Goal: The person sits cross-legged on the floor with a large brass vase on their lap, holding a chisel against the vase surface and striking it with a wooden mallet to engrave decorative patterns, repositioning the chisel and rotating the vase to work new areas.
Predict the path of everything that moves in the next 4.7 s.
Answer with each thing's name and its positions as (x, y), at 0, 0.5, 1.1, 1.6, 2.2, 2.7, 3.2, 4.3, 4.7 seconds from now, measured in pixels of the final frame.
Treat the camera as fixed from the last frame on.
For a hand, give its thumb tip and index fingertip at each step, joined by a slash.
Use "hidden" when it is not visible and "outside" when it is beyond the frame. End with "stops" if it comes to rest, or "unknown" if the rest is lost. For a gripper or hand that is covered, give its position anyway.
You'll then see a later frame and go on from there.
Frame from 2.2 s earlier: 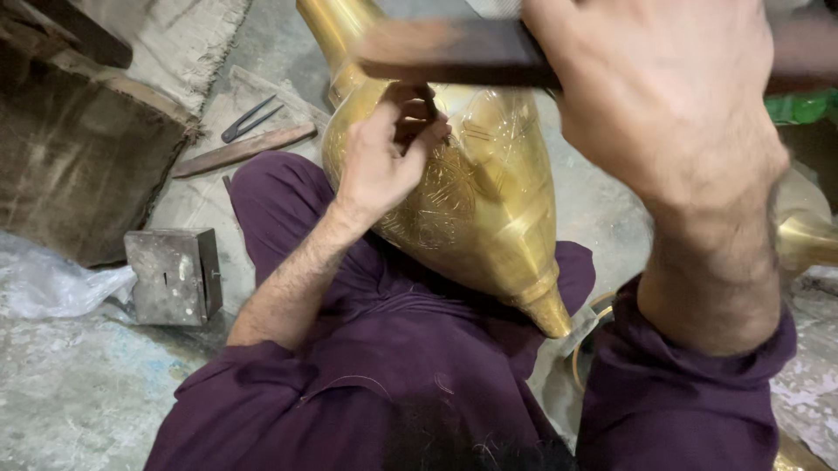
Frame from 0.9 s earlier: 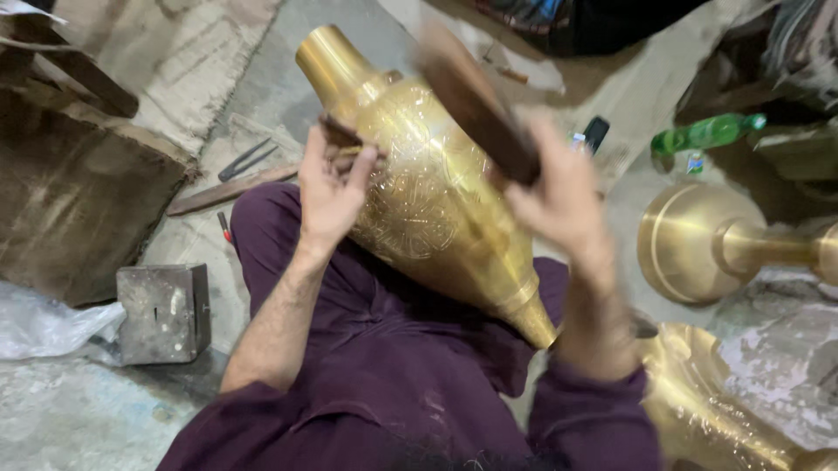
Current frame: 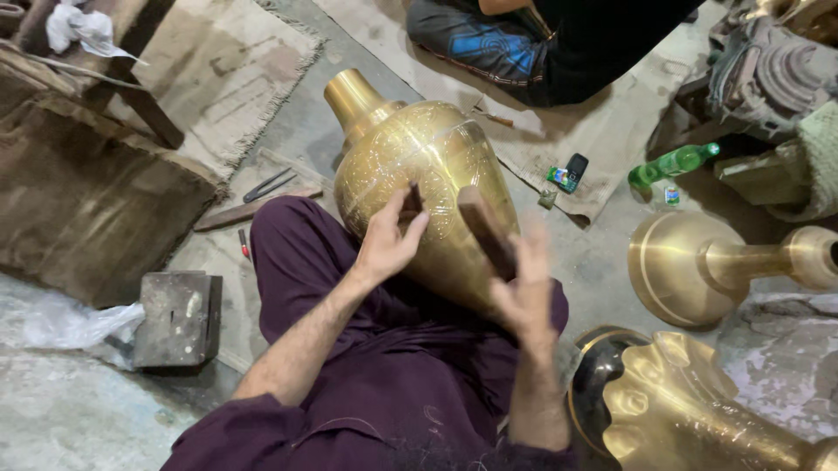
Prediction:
wooden mallet stick: (495, 246) (561, 224) (652, 193) (493, 248) (490, 251) hidden hidden (481, 240) (481, 236)
small metal chisel: (415, 200) (421, 189) (401, 183) (410, 183) (417, 196) (402, 197) (392, 193) (401, 166) (406, 169)
left hand: (426, 212)/(419, 188) (432, 206)/(428, 188) (420, 197)/(415, 177) (424, 195)/(422, 179) (433, 205)/(431, 189) (415, 210)/(413, 190) (407, 207)/(403, 188) (413, 186)/(408, 165) (417, 191)/(415, 172)

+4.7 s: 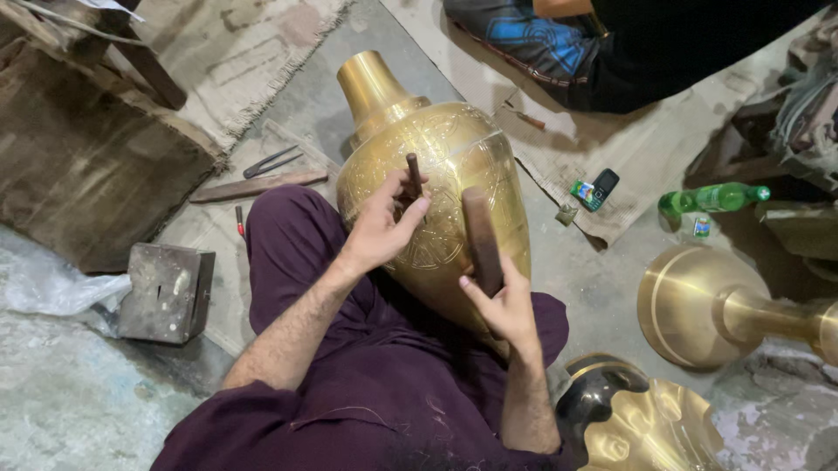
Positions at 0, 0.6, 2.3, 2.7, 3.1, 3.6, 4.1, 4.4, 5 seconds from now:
wooden mallet stick: (487, 259) (534, 260) hidden (484, 73) (490, 77) (492, 76) (596, 113) (579, 218) (573, 205)
small metal chisel: (416, 179) (379, 153) (408, 138) (409, 138) (410, 135) (419, 133) (474, 169) (467, 179) (476, 171)
left hand: (425, 205)/(426, 182) (393, 174)/(391, 152) (418, 161)/(408, 138) (420, 160)/(410, 137) (418, 160)/(410, 137) (425, 157)/(422, 127) (447, 183)/(484, 165) (441, 192)/(486, 179) (448, 185)/(488, 173)
right hand: (464, 280)/(474, 258) (506, 274)/(517, 259) unknown

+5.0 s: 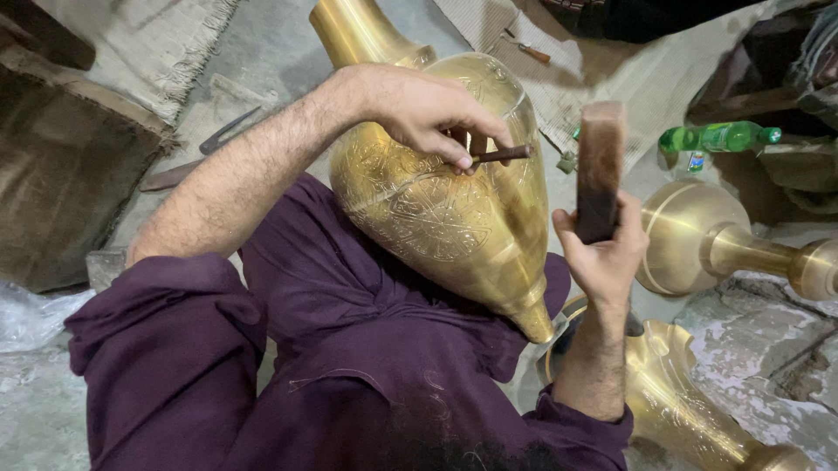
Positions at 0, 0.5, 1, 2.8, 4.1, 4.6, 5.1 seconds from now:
wooden mallet stick: (600, 181) (587, 183) (621, 135) (525, 73) (521, 57) (523, 48) (551, 41)
small metal chisel: (499, 156) (495, 157) (481, 130) (418, 111) (410, 118) (420, 106) (434, 105)
left hand: (467, 174)/(513, 156) (464, 176)/(510, 158) (462, 157)/(502, 123) (422, 148)/(417, 120) (428, 144)/(410, 115) (431, 140)/(425, 99) (437, 140)/(428, 94)
right hand: (559, 212)/(597, 200) (558, 209)/(596, 189) (567, 184)/(602, 171) (514, 81)/(514, 30) (507, 77)/(511, 30) (512, 77)/(519, 31) (536, 89)/(555, 30)

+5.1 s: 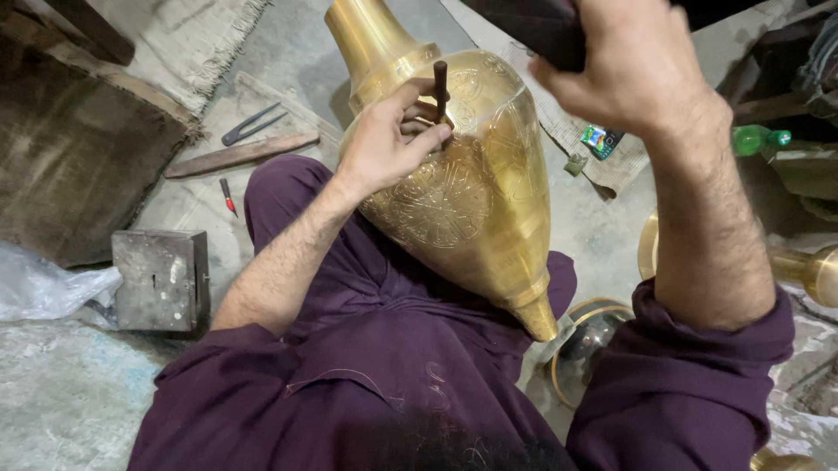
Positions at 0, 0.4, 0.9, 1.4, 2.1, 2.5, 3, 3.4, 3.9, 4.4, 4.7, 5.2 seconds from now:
wooden mallet stick: (550, 26) (562, 48) (596, 96) (552, 171) (548, 244) (642, 186) (605, 124) (603, 74) (514, 64) (488, 93) (456, 114) (460, 99)
small metal chisel: (441, 94) (450, 93) (483, 121) (491, 151) (470, 190) (449, 79) (433, 103) (434, 106) (426, 111) (425, 131) stops
left hand: (444, 127)/(436, 85) (449, 129)/(449, 83) (466, 146)/(494, 115) (463, 164)/(501, 150) (447, 181)/(478, 202) (445, 107)/(466, 75) (440, 125)/(435, 83) (441, 133)/(437, 88) (436, 132)/(423, 104) (432, 140)/(413, 105) (437, 143)/(427, 124) (446, 141)/(432, 126)
right hand: (536, 72)/(553, 16) (555, 90)/(574, 39) (563, 151)/(595, 127) (546, 196)/(577, 184) (556, 233)/(567, 224) (573, 211)/(618, 197) (581, 187)/(622, 155) (607, 107)/(637, 30) (553, 66)/(537, 22) (506, 66)/(484, 19) (502, 108)/(464, 50) (528, 108)/(491, 41)

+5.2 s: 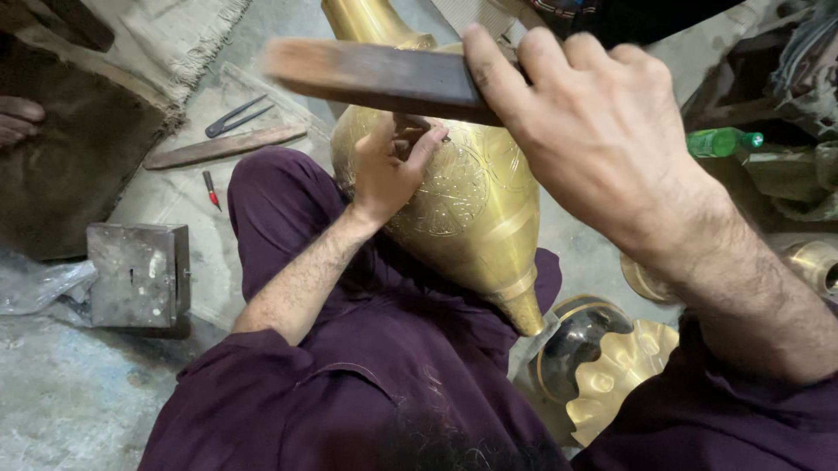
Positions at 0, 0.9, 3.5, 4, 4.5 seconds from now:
wooden mallet stick: (452, 85) (517, 66) hidden (545, 26) (548, 33)
small metal chisel: (419, 123) (434, 108) (439, 97) (447, 86) (456, 83)
left hand: (436, 134)/(422, 119) (446, 127)/(435, 103) (447, 120)/(436, 97) (452, 112)/(447, 82) (452, 113)/(446, 92)
right hand: (519, 96)/(482, 27) (592, 83)/(556, 15) unknown

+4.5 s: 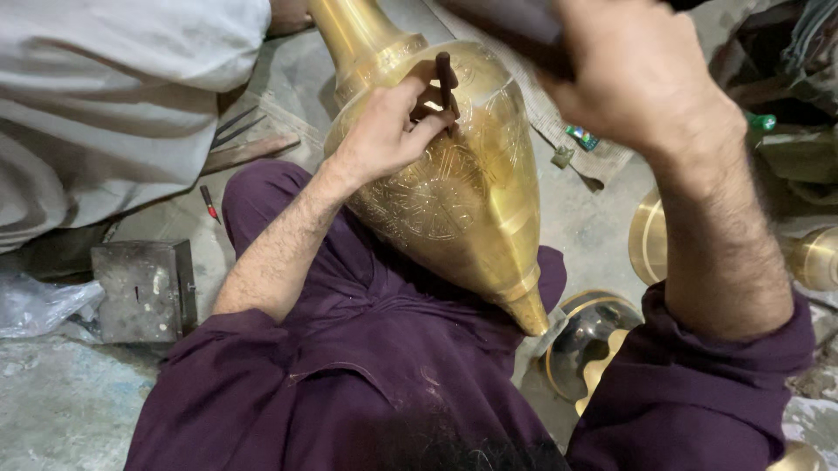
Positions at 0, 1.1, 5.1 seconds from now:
wooden mallet stick: (537, 33) (560, 32) (589, 32)
small metal chisel: (446, 85) (461, 100) (462, 75)
left hand: (444, 116)/(437, 95) (460, 130)/(461, 111) (468, 100)/(458, 74)
right hand: (547, 60)/(561, 10) (552, 109)/(581, 60) (616, 54)/outside

